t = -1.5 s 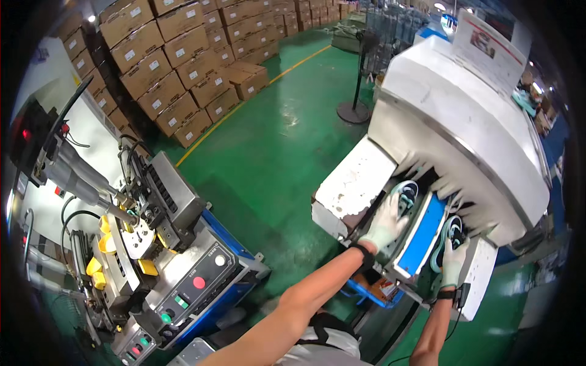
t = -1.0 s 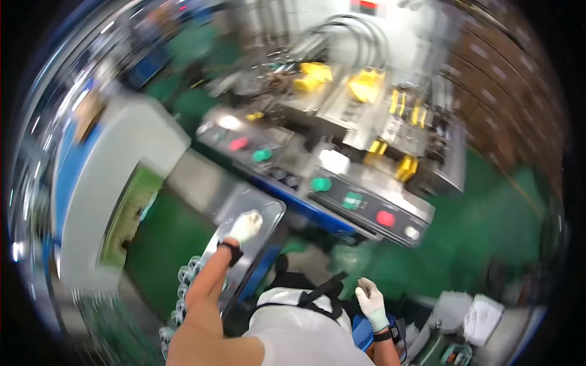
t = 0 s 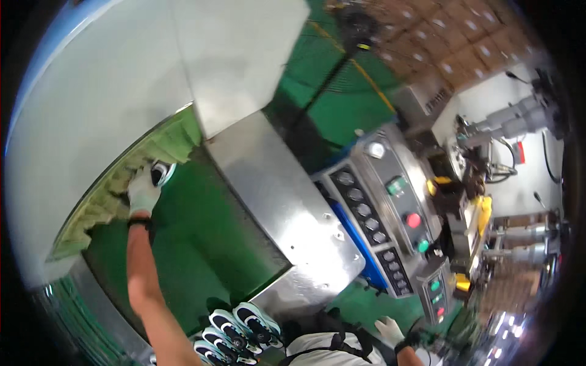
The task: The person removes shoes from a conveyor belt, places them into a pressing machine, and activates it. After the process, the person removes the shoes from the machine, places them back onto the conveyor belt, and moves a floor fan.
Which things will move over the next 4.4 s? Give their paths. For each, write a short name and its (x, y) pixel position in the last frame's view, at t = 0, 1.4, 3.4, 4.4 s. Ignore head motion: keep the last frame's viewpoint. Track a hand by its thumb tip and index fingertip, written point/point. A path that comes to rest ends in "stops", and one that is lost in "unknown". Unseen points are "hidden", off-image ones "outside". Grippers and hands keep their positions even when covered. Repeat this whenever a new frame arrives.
black and turquoise sneaker: (159, 174) (473, 254) (427, 141) hidden
black and turquoise sneaker: hidden (458, 155) (273, 302) (280, 302)
left hand: (158, 182)/(151, 171) (444, 170)/(440, 147) (286, 306)/(265, 304) (140, 163)/(138, 158)
right hand: (376, 323)/(377, 321) (459, 275)/(451, 256) (430, 131)/(428, 133) (376, 294)/(387, 275)

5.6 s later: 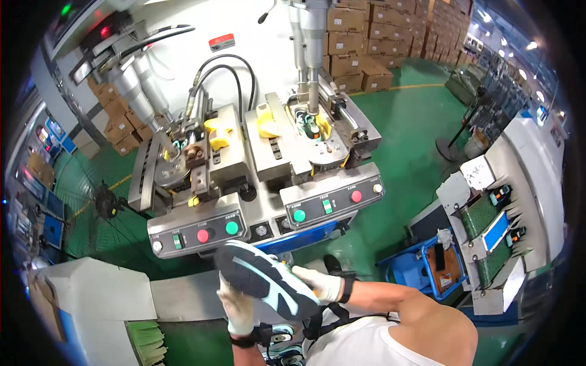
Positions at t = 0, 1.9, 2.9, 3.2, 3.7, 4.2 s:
black and turquoise sneaker: (277, 334) (277, 334) (265, 332) (263, 333) (267, 327) (393, 252)
black and turquoise sneaker: (309, 126) (262, 307) (260, 305) (258, 306) (258, 306) hidden
black and turquoise sneaker: (286, 353) (286, 353) (286, 353) (284, 357) (260, 347) (362, 249)
black and turquoise sneaker: (266, 279) (319, 129) hidden hidden hidden hidden
left hand: (223, 290)/(228, 263) (270, 318)/(260, 322) (282, 331)/(265, 337) (289, 359)/outside (265, 353)/(253, 353) (369, 268)/(366, 250)
right hand: (291, 269)/(272, 278) (304, 137)/(308, 138) (273, 312)/(265, 296) (277, 340)/(259, 327) (275, 330)/(269, 314) (407, 267)/(413, 253)

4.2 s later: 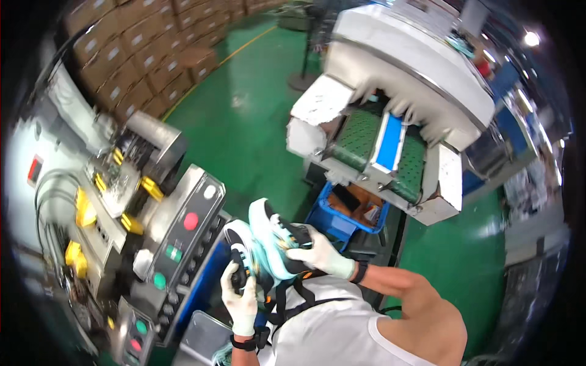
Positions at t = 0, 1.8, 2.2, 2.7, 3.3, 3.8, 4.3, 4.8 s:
black and turquoise sneaker: (275, 238) hidden hidden (408, 134) (408, 134) hidden hidden hidden
black and turquoise sneaker: hidden (229, 342) (209, 326) (357, 210) (410, 153) (412, 153) hidden hidden
black and turquoise sneaker: (244, 256) hidden hidden (363, 111) (363, 111) hidden hidden hidden
black and turquoise sneaker: hidden outside (210, 340) (314, 221) (373, 123) (364, 124) hidden hidden
left hand: (254, 279)/(239, 265) (268, 361)/outside (228, 334)/(213, 337) (306, 243)/(292, 220) (369, 133)/(362, 115) (314, 210)/(307, 196) outside outside
right hand: (291, 254)/(293, 228) (243, 332)/(228, 323) (229, 319)/(228, 315) (354, 227)/(354, 213) (402, 161)/(416, 160) (337, 171)/(340, 151) (260, 252)/(253, 240) (295, 216)/(297, 208)

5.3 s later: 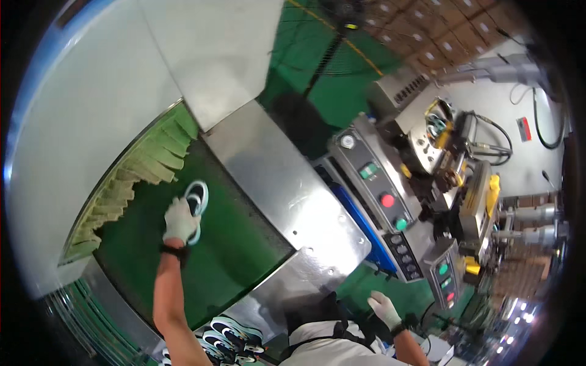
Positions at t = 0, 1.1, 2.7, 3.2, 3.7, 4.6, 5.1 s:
black and turquoise sneaker: (437, 124) (427, 122) (267, 306) (251, 321) (247, 331) stops
black and turquoise sneaker: (194, 209) (455, 258) (445, 119) (454, 118) stops
black and turquoise sneaker: hidden hidden (103, 226) (103, 226) (117, 219) (295, 270) (417, 284)
left hand: (197, 216)/(185, 203) (423, 125)/(421, 106) (276, 309)/(260, 307) (269, 321)/(248, 316) (106, 223)/(99, 222) (314, 286)/(313, 280) (476, 263)/(485, 250)
right hand: (369, 299)/(370, 293) (457, 280)/(445, 259) (436, 107)/(437, 111) (399, 228)/(418, 200) (408, 287)/(420, 268) (320, 306)/(334, 283) (446, 309)/(441, 300)

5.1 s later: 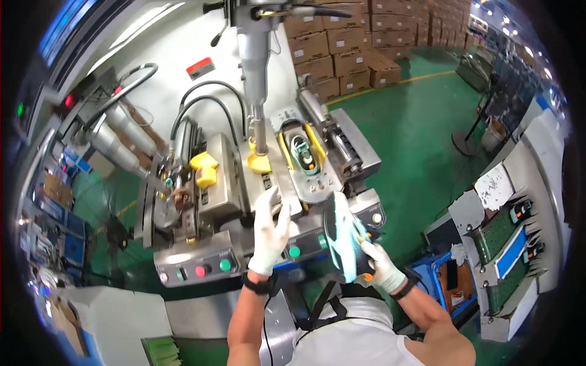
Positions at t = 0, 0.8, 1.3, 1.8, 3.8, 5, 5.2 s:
black and turquoise sneaker: (303, 154) (300, 153) (272, 317) outside hidden outside outside
black and turquoise sneaker: (348, 236) (376, 211) (297, 153) (317, 128) stops
black and turquoise sneaker: hidden hidden hidden outside (260, 291) (248, 256) (250, 256)
left hand: (286, 207)/(273, 188) (288, 159)/(281, 158) (262, 331)/(242, 321) outside (210, 306)/(199, 296) (244, 298)/(232, 289) (240, 298)/(226, 291)
right hand: (360, 242)/(349, 241) (385, 224)/(381, 214) (289, 155)/(298, 154) (284, 186)/(282, 167) (249, 290)/(237, 288) (271, 250)/(260, 249) (271, 253)/(259, 252)

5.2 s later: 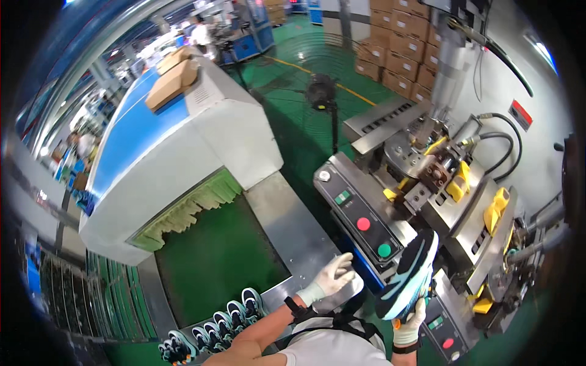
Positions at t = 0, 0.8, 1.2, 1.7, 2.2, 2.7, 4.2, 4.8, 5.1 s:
black and turquoise sneaker: (444, 151) (444, 151) (444, 151) (444, 151) (423, 160) (369, 172) (274, 303) stops
black and turquoise sneaker: (409, 276) (406, 279) (410, 278) (417, 279) (425, 287) (412, 194) (399, 161) hidden hidden
left hand: (351, 273)/(350, 254) (342, 263)/(341, 246) (351, 252)/(350, 230) (399, 169)/(393, 148) (404, 171)/(400, 151) (344, 192)/(340, 175) (217, 260)/(208, 254) (178, 233)/(175, 231) (186, 236)/(182, 232)
right hand: (423, 300)/(414, 282) (416, 299)/(409, 280) (417, 301)/(412, 280) (422, 301)/(418, 281) (426, 306)/(429, 291) (424, 202)/(421, 196) (377, 261)/(387, 231) (399, 360)/(413, 352) (374, 365)/(394, 358)

